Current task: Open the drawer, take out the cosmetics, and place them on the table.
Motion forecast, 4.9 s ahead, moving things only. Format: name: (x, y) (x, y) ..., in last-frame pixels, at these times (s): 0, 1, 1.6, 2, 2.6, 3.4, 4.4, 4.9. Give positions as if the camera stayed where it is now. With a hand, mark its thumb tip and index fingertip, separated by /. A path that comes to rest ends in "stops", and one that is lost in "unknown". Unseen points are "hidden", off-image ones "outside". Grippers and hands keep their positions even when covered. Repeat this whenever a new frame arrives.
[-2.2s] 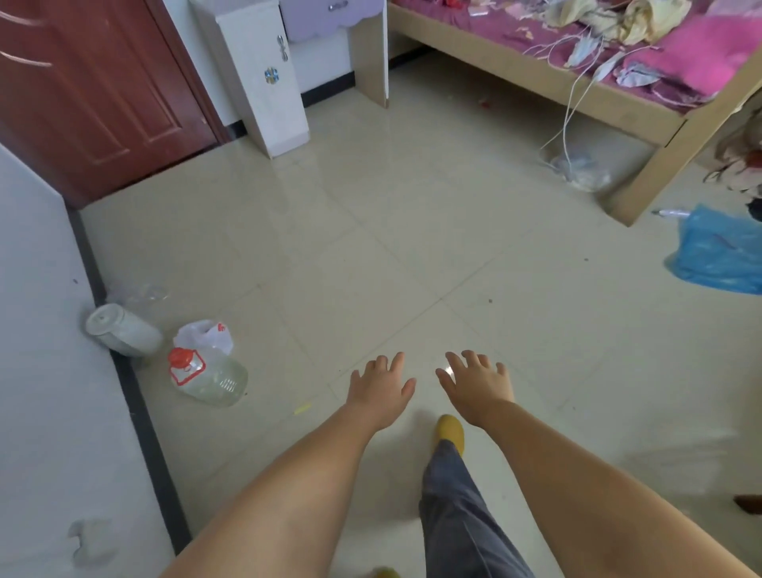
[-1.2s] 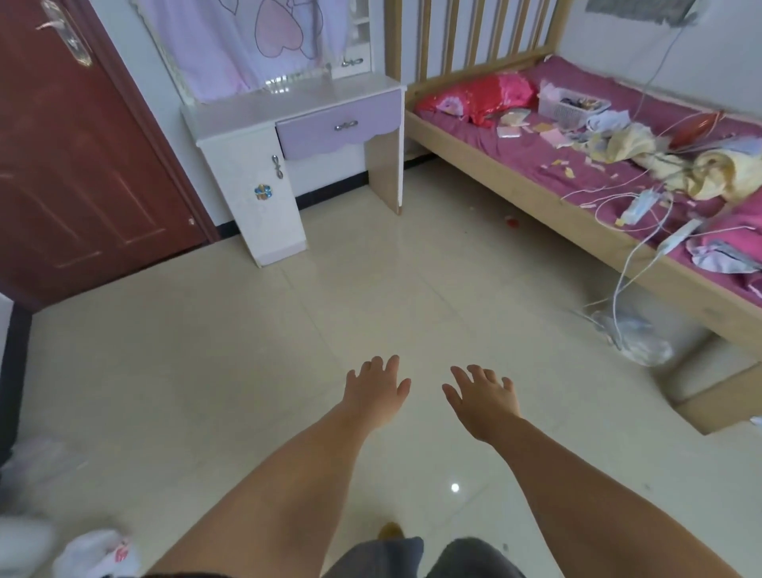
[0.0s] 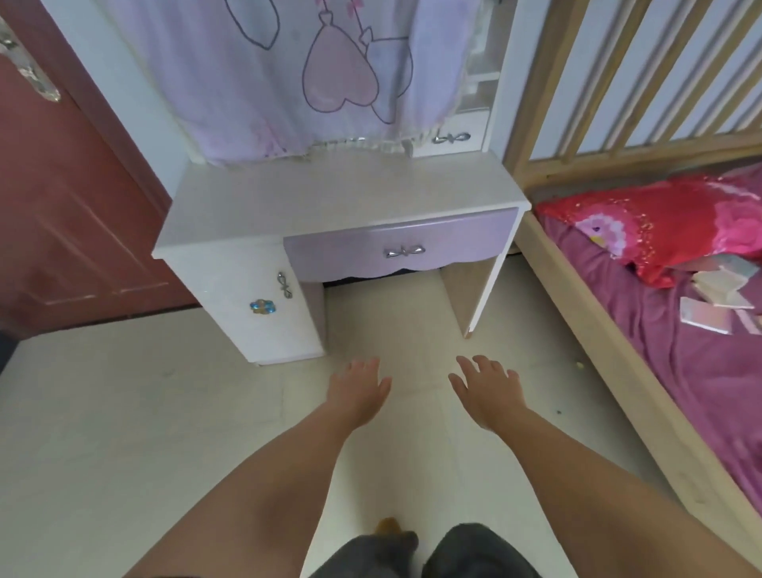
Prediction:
wide drawer with lilac front: (402, 247) (407, 247) (412, 273) (410, 280) (417, 255) stops
red lip pencil: hidden hidden (461, 260) (461, 260) (461, 260) (467, 237) (444, 179) (444, 179)
frosted pink lip gloss: hidden hidden (469, 269) (469, 269) (469, 269) (479, 239) (450, 177) (450, 177)
left hand: (386, 376)/(374, 359) (390, 254)/(394, 254) (399, 296)/(399, 299) (404, 306)/(398, 313) (454, 242)/(455, 240) (465, 227)/(465, 219) (471, 219)/(469, 225) (446, 255)/(441, 242)
right hand: (454, 372)/(460, 354) (421, 247)/(415, 252) (428, 290)/(424, 293) (427, 296)/(423, 300) (478, 249)/(472, 252) (476, 230)/(472, 229) (474, 208)/(467, 215) (480, 266)/(472, 263)

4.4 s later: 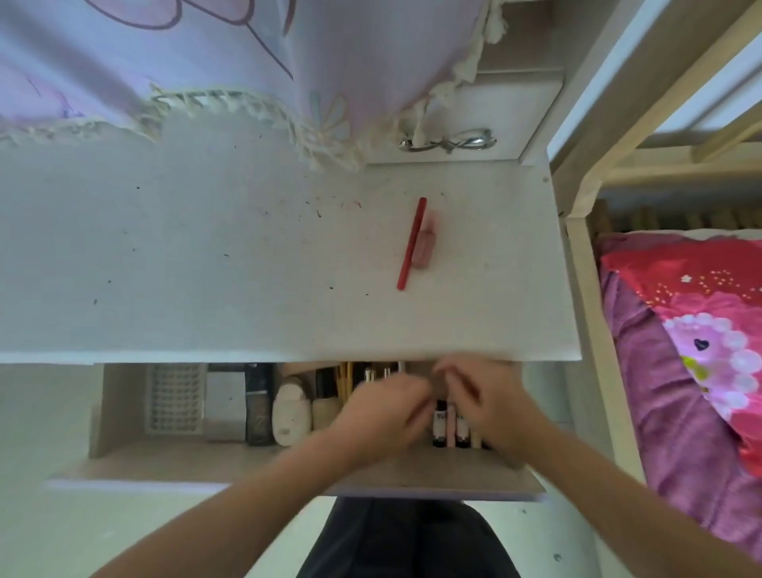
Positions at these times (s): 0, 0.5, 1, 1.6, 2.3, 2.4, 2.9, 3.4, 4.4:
dark red lip gloss with pale cap: hidden hidden (393, 336) (385, 245) stops
pink lip balm with black ends: (439, 424) (441, 428) (454, 352) (440, 240) stops
black eyeliner pen: (405, 408) (405, 408) (405, 408) (405, 408) (405, 408) (405, 408) (421, 412) (342, 249) (377, 240)
slim pink lip tube: (451, 425) (451, 425) (451, 425) (451, 425) (451, 425) (451, 425) (449, 428) (480, 253) (448, 237)
left hand: (433, 394)/(427, 403) (394, 383)/(393, 347) (390, 314)/(396, 278) (383, 205)/(381, 194) (390, 390)/(395, 356) (398, 391)/(397, 356) (421, 389)/(419, 364) (345, 204)/(350, 194) (404, 385)/(407, 355)
right hand: (444, 373)/(429, 374) (450, 422)/(440, 401) (458, 329)/(456, 322) (460, 209)/(455, 206) (462, 413)/(451, 389) (459, 409)/(450, 395) (444, 409)/(443, 410) (487, 212)/(483, 215) (467, 425)/(458, 398)

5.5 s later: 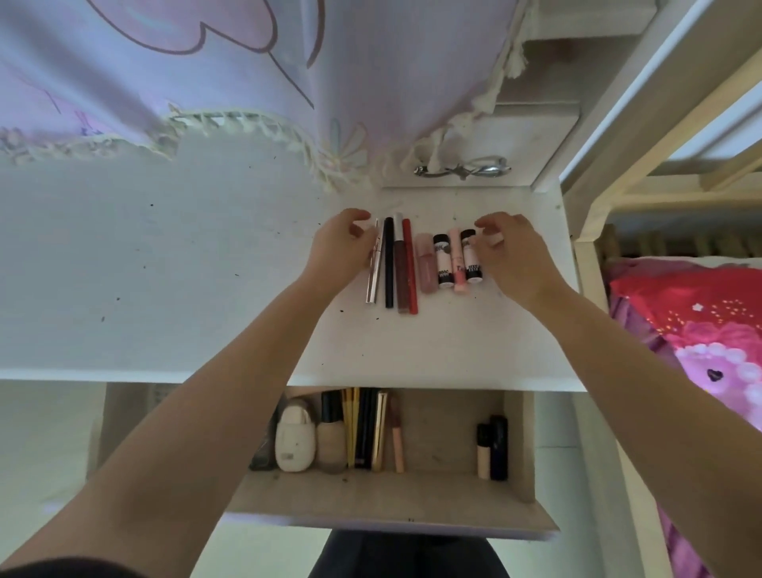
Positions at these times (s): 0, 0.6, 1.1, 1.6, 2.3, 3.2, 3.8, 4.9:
peach cosmetic pen: (396, 436) hidden hidden (392, 444) (367, 247) stops
beige concealer with black cap: (483, 452) (482, 443) (472, 451) (496, 355) (488, 260) stops
gold mascara tube: (380, 430) (380, 430) (380, 430) (380, 430) (380, 430) (382, 441) (354, 258) (373, 241)
navy lipstick tube: (499, 448) (499, 448) (499, 448) (499, 448) (499, 448) (486, 478) (511, 261) (510, 262)
long black eyebrow pencil: (370, 428) (370, 428) (370, 428) (370, 428) (370, 428) (370, 428) (370, 428) (396, 427)
left hand: (372, 226)/(369, 214) (392, 435)/(396, 385) (387, 422)/(393, 380) (400, 404)/(408, 381) (338, 287)/(347, 283) (393, 422)/(393, 393) (358, 207)/(350, 199) (361, 403)/(367, 387)
right hand: (476, 233)/(475, 222) (490, 456)/(481, 424) (472, 456)/(463, 432) (494, 323)/(497, 318) (522, 307)/(510, 300) (474, 458)/(476, 446) (513, 223)/(504, 227) (395, 413)/(398, 420)

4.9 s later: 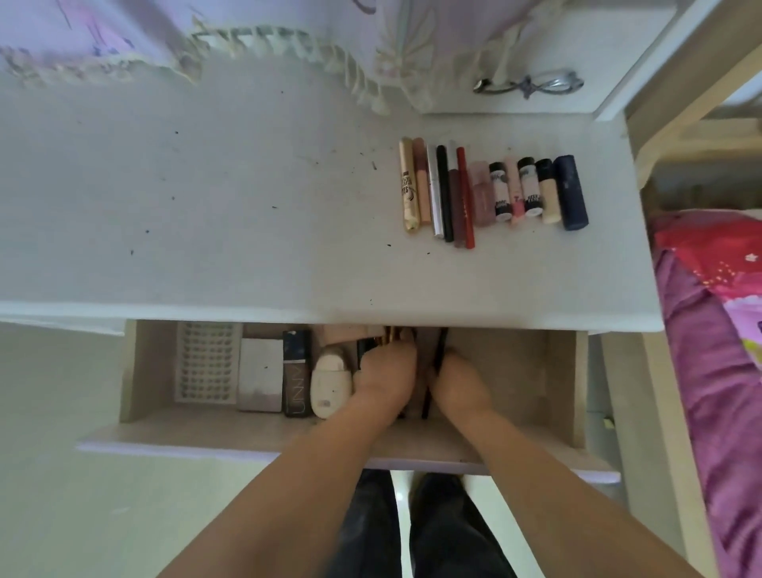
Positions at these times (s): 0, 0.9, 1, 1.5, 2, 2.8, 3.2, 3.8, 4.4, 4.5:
short black makeup pencil: hidden (354, 189) (359, 186) (384, 183) stops
long black eyebrow pencil: (435, 373) (385, 195) (385, 198) (396, 190) stops
slim black makeup pencil: (398, 375) (398, 375) (398, 375) (398, 375) (425, 372) (441, 382) (352, 194) (383, 188) stops
yellow brush with golden bristles: (385, 371) (385, 371) (385, 371) (385, 371) (382, 371) (374, 370) (324, 187) (341, 195) stops
yellow brush with dark bristles: (391, 373) (391, 373) (391, 373) (391, 373) (391, 373) (391, 373) (391, 373) (391, 373) (430, 352) (442, 352)
small black-handled brush: hidden hidden hidden hidden hidden hidden hidden (372, 362) (406, 330) (419, 337)
left hand: (397, 350)/(401, 336) (353, 161)/(349, 163) (362, 158)/(357, 156) (363, 325)/(368, 327) (391, 341)/(391, 342) (384, 378)/(384, 378) (326, 176)/(314, 195) (368, 374)/(373, 377) (390, 344)/(392, 341) (398, 351)/(401, 348)
right hand: (432, 361)/(434, 369) (380, 189)/(393, 205) (384, 186)/(393, 200) (399, 361)/(405, 379) (428, 356)/(428, 362) (428, 377)/(438, 378) (348, 176)/(361, 193) (393, 370)/(402, 378) (441, 367)/(441, 364) (450, 369)/(453, 367)

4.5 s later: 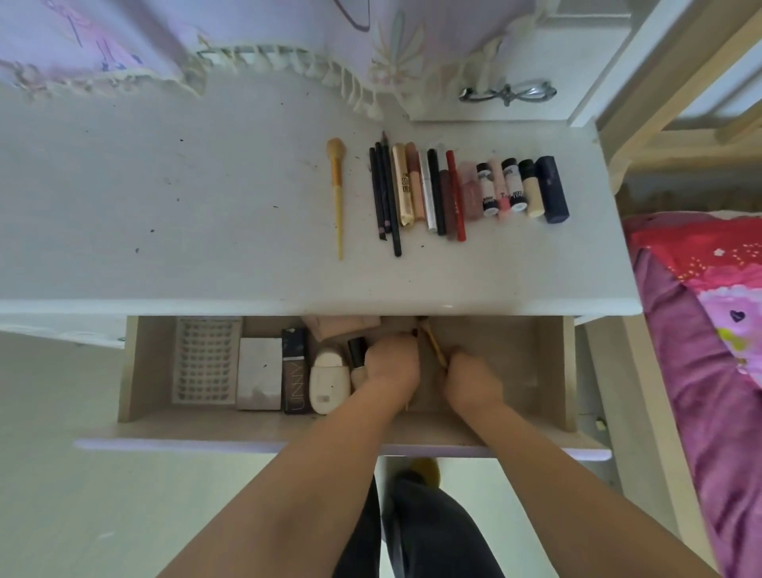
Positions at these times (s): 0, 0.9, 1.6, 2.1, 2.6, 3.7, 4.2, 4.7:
yellow brush with dark bristles: (437, 349) (359, 200) (365, 194) stops
small black-handled brush: (414, 335) (322, 189) (311, 192) stops
thin yellow brush: hidden (392, 346) (416, 366) (441, 360) (374, 263) (287, 190) stops
beige foundation bottle with black cap: (360, 362) (360, 362) (367, 370) (382, 366) (313, 301) (334, 72) stops
dark square foundation bottle: (295, 371) (295, 371) (295, 371) (295, 371) (295, 371) (295, 371) (300, 340) (302, 349)
white oval bottle: (329, 381) (329, 381) (329, 381) (329, 381) (329, 381) (329, 381) (335, 381) (347, 381)
left hand: (395, 348)/(398, 347) (322, 165)/(311, 173) (370, 352)/(348, 327) (389, 346)/(370, 335) (320, 297)/(317, 266) (258, 196)/(259, 191) (301, 352)/(285, 332) (308, 360)/(289, 338)
right hand: (446, 364)/(448, 364) (352, 193)/(358, 201) (418, 361)/(422, 369) (445, 360)/(444, 358) (365, 253)/(370, 252) (314, 324)/(319, 331) (335, 364)/(340, 358) (346, 380)/(352, 364)

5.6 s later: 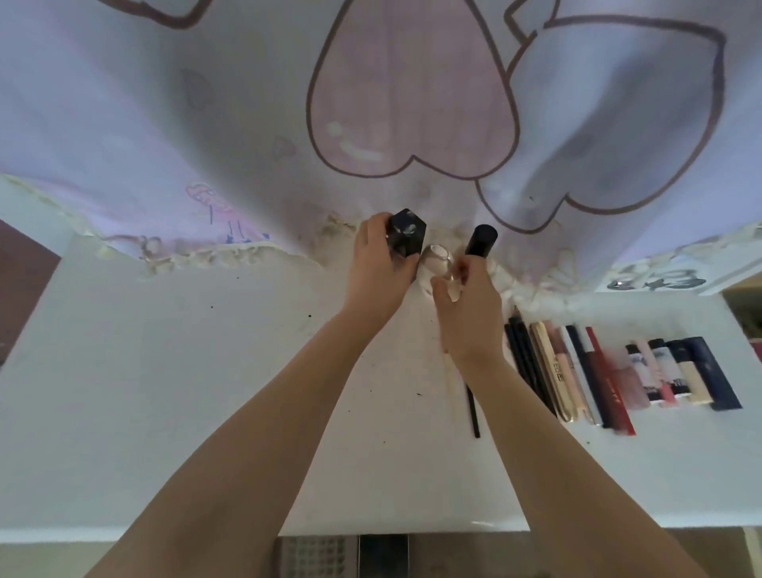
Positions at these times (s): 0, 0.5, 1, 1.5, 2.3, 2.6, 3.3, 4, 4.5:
metallic pink makeup palette: (383, 557) (383, 557) (386, 548) outside (400, 372) (402, 375) (410, 384) stops
peach squeeze tube: hidden hidden (461, 515) outside (416, 287) (413, 291) stops
clear false eyelash box: (318, 557) (318, 557) (318, 557) (318, 557) (318, 557) (318, 557) (330, 555) outside (304, 314)
left hand: (414, 256)/(395, 223) (386, 433)/(394, 437) (393, 552)/(391, 497) outside/(409, 572) (373, 350)/(359, 335) (370, 363)/(356, 340) (313, 571)/(296, 509) outside (260, 312)/(273, 306)
right hand: (438, 276)/(450, 261) (471, 423)/(463, 418) (484, 518)/(451, 471) outside (407, 296)/(419, 271) (405, 305)/(415, 283) (371, 562)/(364, 550) outside (340, 331)/(350, 293)

